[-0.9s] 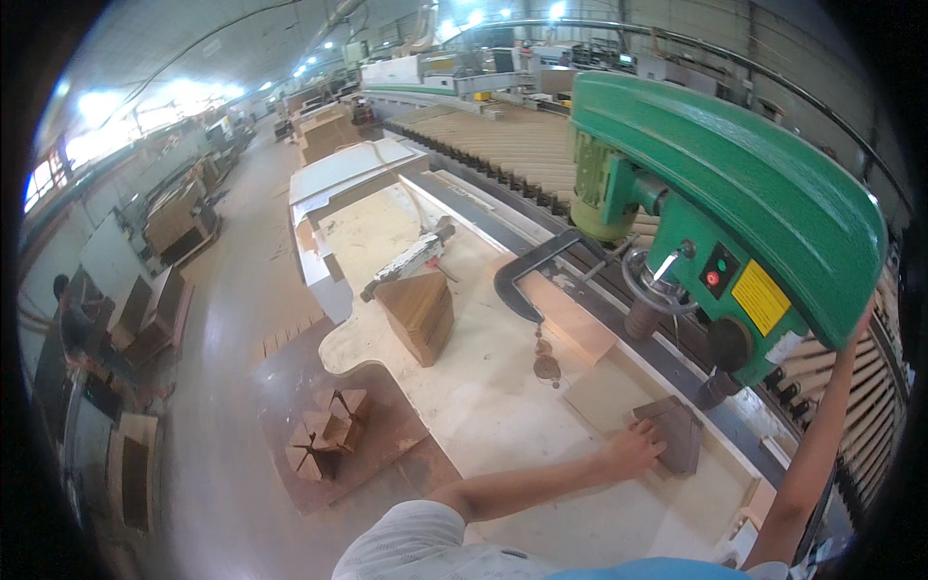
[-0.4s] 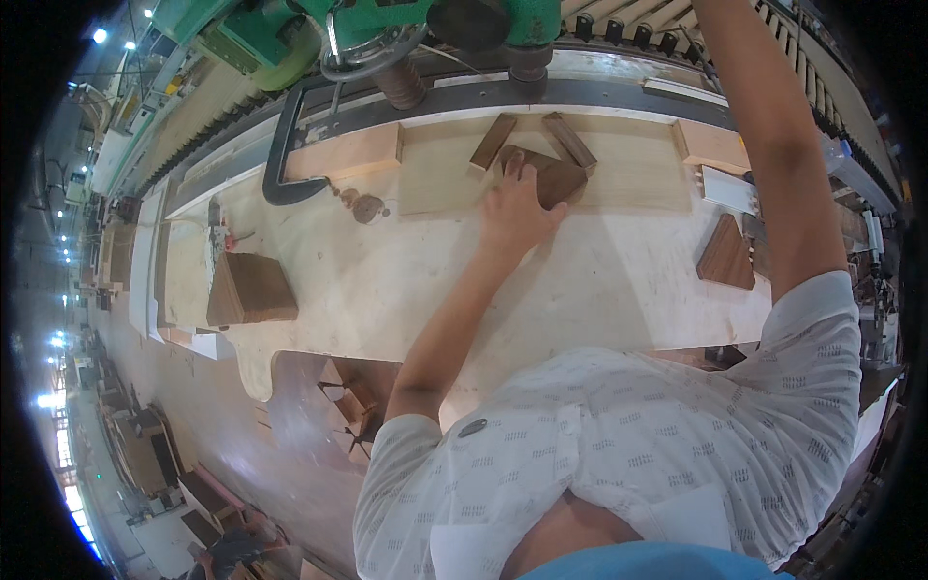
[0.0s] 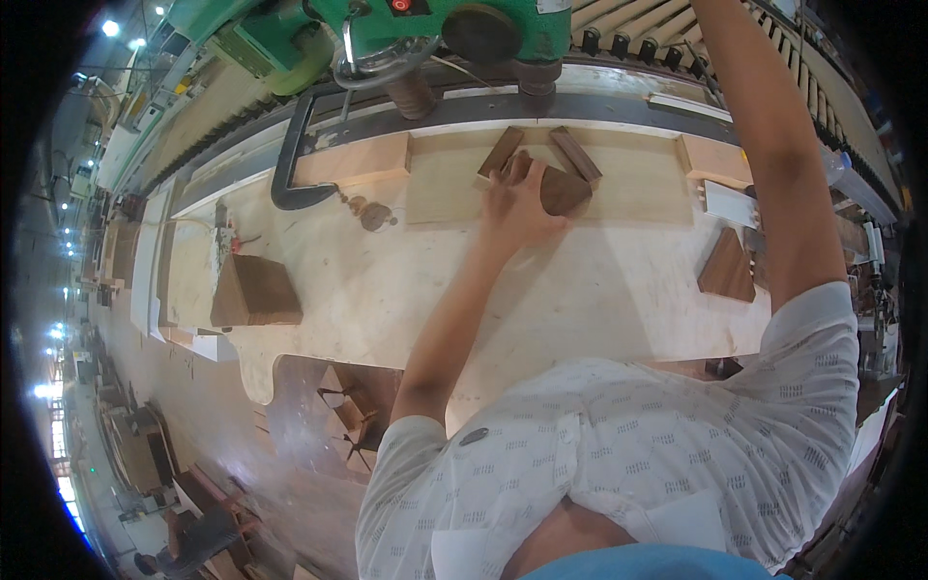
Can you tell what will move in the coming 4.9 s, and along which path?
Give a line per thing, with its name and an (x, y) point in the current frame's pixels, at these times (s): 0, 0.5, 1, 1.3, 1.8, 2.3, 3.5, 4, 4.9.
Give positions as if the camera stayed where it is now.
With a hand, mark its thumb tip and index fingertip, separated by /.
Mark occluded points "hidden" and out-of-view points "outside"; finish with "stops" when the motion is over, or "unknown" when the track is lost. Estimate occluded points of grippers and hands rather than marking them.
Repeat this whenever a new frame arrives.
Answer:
triangular dark wooden block: (554, 187) (548, 200) (545, 167) (544, 161) (538, 161) (545, 164) (553, 200) (574, 217) (541, 159)
left hand: (564, 222)/(537, 171) (563, 245)/(535, 186) (548, 204)/(530, 173) (532, 191)/(522, 171) (536, 190)/(496, 149) (542, 197)/(512, 157) (554, 247)/(538, 219) (561, 262)/(574, 208) (547, 192)/(498, 143)

